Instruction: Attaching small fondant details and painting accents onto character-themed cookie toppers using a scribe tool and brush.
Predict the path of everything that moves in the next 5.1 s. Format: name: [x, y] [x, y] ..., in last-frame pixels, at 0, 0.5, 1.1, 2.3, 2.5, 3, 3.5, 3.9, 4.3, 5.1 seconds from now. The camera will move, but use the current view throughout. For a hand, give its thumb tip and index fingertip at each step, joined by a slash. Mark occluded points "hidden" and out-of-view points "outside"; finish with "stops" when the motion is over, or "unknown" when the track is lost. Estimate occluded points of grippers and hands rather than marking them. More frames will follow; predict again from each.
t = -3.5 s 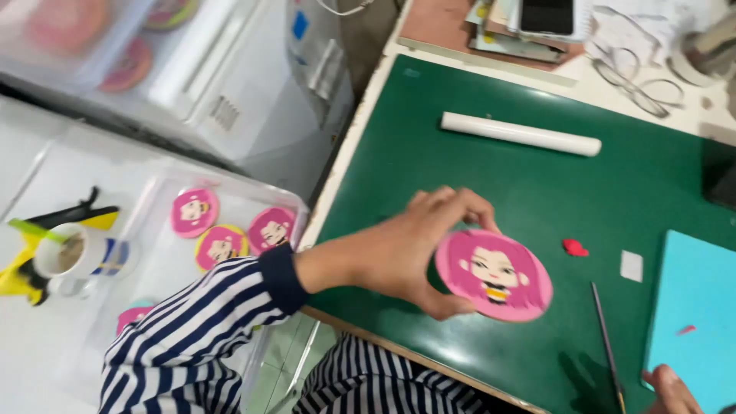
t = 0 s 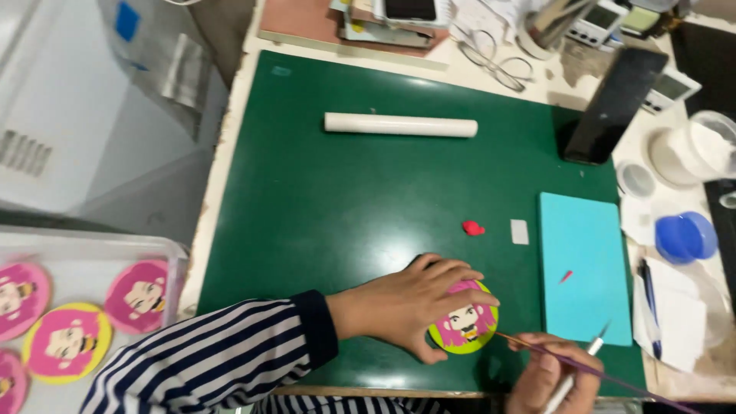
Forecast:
thin purple paintbrush: [598, 373] [563, 344] [553, 347] [495, 295] stops
silver craft knife: [577, 370] [537, 361] [529, 359] [603, 304] [584, 327] [575, 328] [573, 325] [582, 321] [576, 333] [584, 319]
right hand: [550, 352]/[548, 348] [516, 334]/[512, 329] [505, 329]/[502, 330] [580, 295]/[592, 316] [550, 311]/[571, 318] [543, 320]/[560, 288] [543, 318]/[561, 283] [552, 306]/[560, 282] [549, 309]/[559, 319] [568, 299]/[562, 282]

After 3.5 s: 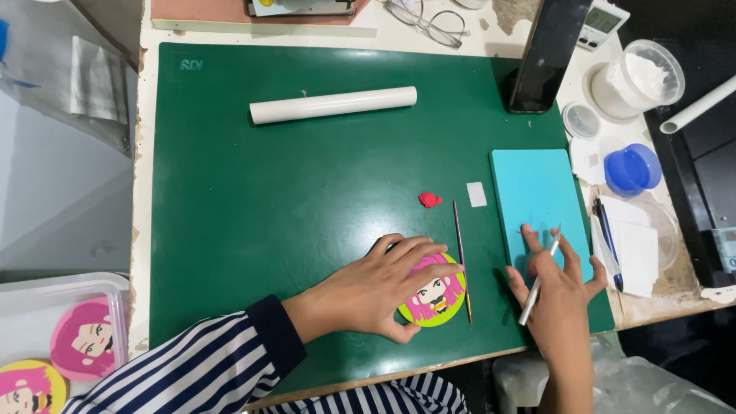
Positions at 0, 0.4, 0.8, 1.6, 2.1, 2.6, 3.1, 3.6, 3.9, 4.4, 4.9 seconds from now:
silver craft knife: [541, 277] [548, 272] [544, 285] [549, 270] [570, 247] [554, 277] [548, 281] [581, 276] [566, 287] [560, 286] [550, 291]
right hand: [512, 276]/[524, 239] [518, 263]/[523, 238] [516, 266]/[526, 274] [531, 254]/[524, 238] [542, 239]/[561, 258] [531, 265]/[550, 285] [526, 263]/[540, 284] [590, 279]/[574, 237] [551, 254]/[553, 249] [537, 256]/[537, 253] [531, 262]/[536, 261]

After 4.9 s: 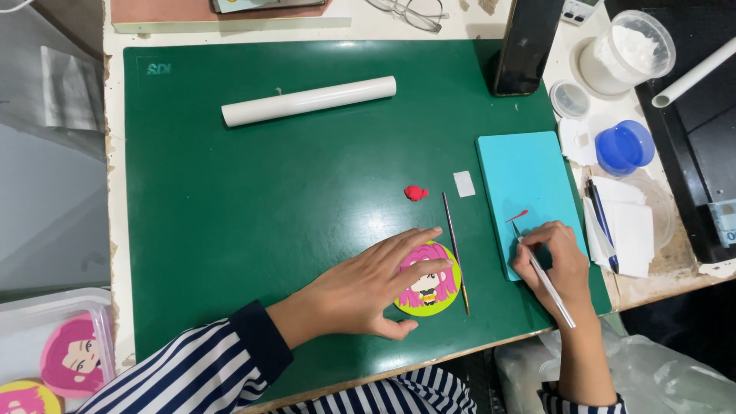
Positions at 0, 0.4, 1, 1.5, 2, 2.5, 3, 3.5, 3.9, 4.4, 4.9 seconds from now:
silver craft knife: [543, 276] [543, 275] [543, 276] [540, 275] [554, 272] [456, 357] [446, 355] [445, 355] [444, 355] [446, 353] [478, 338]
left hand: [414, 327]/[447, 265] [414, 325]/[447, 267] [413, 323]/[447, 265] [420, 324]/[450, 267] [412, 269]/[428, 242] [422, 281]/[418, 280] [421, 297]/[409, 298] [424, 297]/[415, 292] stops
right hand: [523, 247]/[527, 246] [523, 245]/[527, 246] [523, 247]/[527, 246] [520, 247]/[524, 248] [523, 246]/[524, 248] [439, 310]/[440, 316] [438, 309]/[438, 315] [439, 309]/[436, 315] [439, 310]/[434, 312] [440, 309]/[436, 313] [464, 311]/[449, 294]

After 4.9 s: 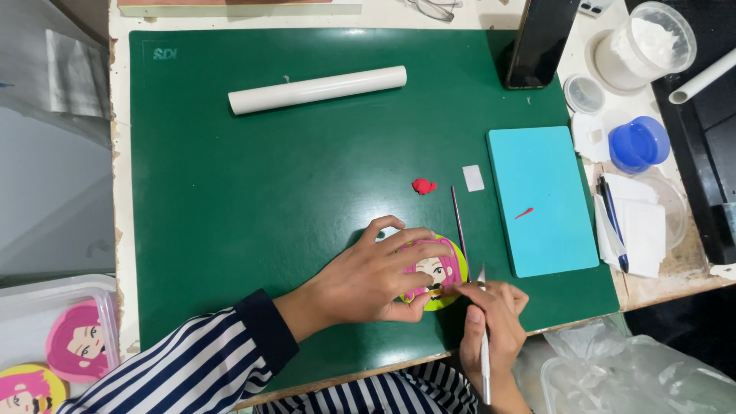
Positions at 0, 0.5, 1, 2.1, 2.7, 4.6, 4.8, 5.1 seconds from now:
lime-rimmed character topper: [432, 271] [432, 272] [431, 272] [429, 273] [429, 273] outside outside outside
silver craft knife: [484, 336] [482, 336] [474, 338] [472, 338] [470, 341] hidden hidden hidden
left hand: [428, 291]/[422, 286] [427, 291]/[424, 286] [425, 285]/[429, 282] [425, 309]/[440, 256] [426, 318]/[449, 254] outside outside outside
right hand: [471, 308]/[455, 291] [473, 309]/[448, 293] [464, 306]/[441, 290] [462, 307]/[440, 293] [459, 312]/[445, 295] [451, 177]/[444, 172] [450, 179]/[448, 173] [464, 174]/[465, 169]

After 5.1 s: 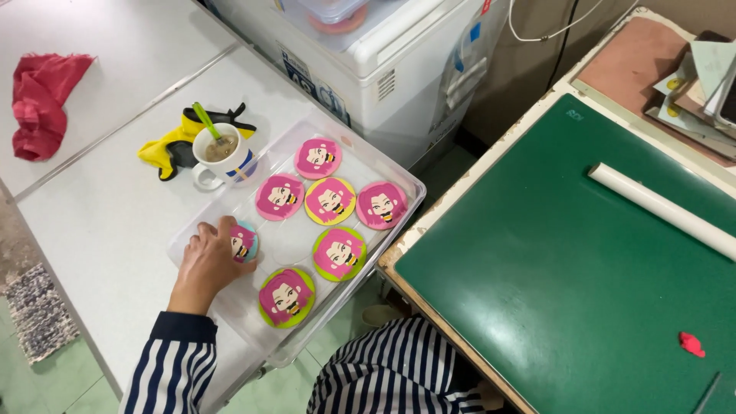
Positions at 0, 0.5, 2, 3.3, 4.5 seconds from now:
blue-rimmed character topper: [236, 244] [302, 235] [655, 378] [641, 375] [641, 375]
thin purple paintbrush: [708, 393] [708, 393] outside outside outside
left hand: [260, 265]/[233, 229] [314, 283]/[306, 217] [593, 407]/[676, 388] [579, 407]/[661, 384] [578, 406]/[660, 383]

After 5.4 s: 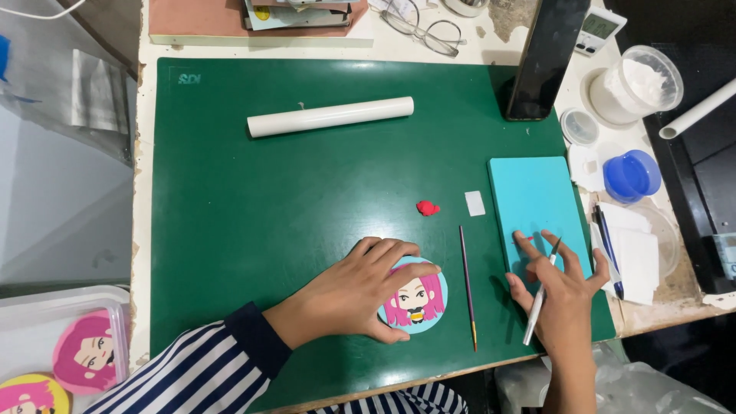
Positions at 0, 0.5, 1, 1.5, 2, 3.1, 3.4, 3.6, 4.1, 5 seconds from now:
silver craft knife: [542, 292] [547, 291] [554, 289] [559, 271] [555, 301] [556, 296] [547, 299] [547, 299] [536, 299] [537, 323]
left hand: [406, 339]/[432, 268] [407, 340]/[433, 268] [406, 340]/[432, 269] [406, 339]/[432, 269] [407, 340]/[432, 268] [406, 339]/[431, 269] [405, 335]/[431, 268] [404, 333]/[432, 267] [400, 331]/[434, 268] [419, 317]/[429, 283]
right hand: [510, 271]/[531, 285] [519, 264]/[534, 280] [536, 260]/[547, 284] [540, 246]/[554, 269] [537, 266]/[545, 290] [539, 257]/[544, 255] [530, 264]/[537, 265] [530, 264]/[536, 266] [524, 262]/[530, 267] [516, 285]/[516, 288]

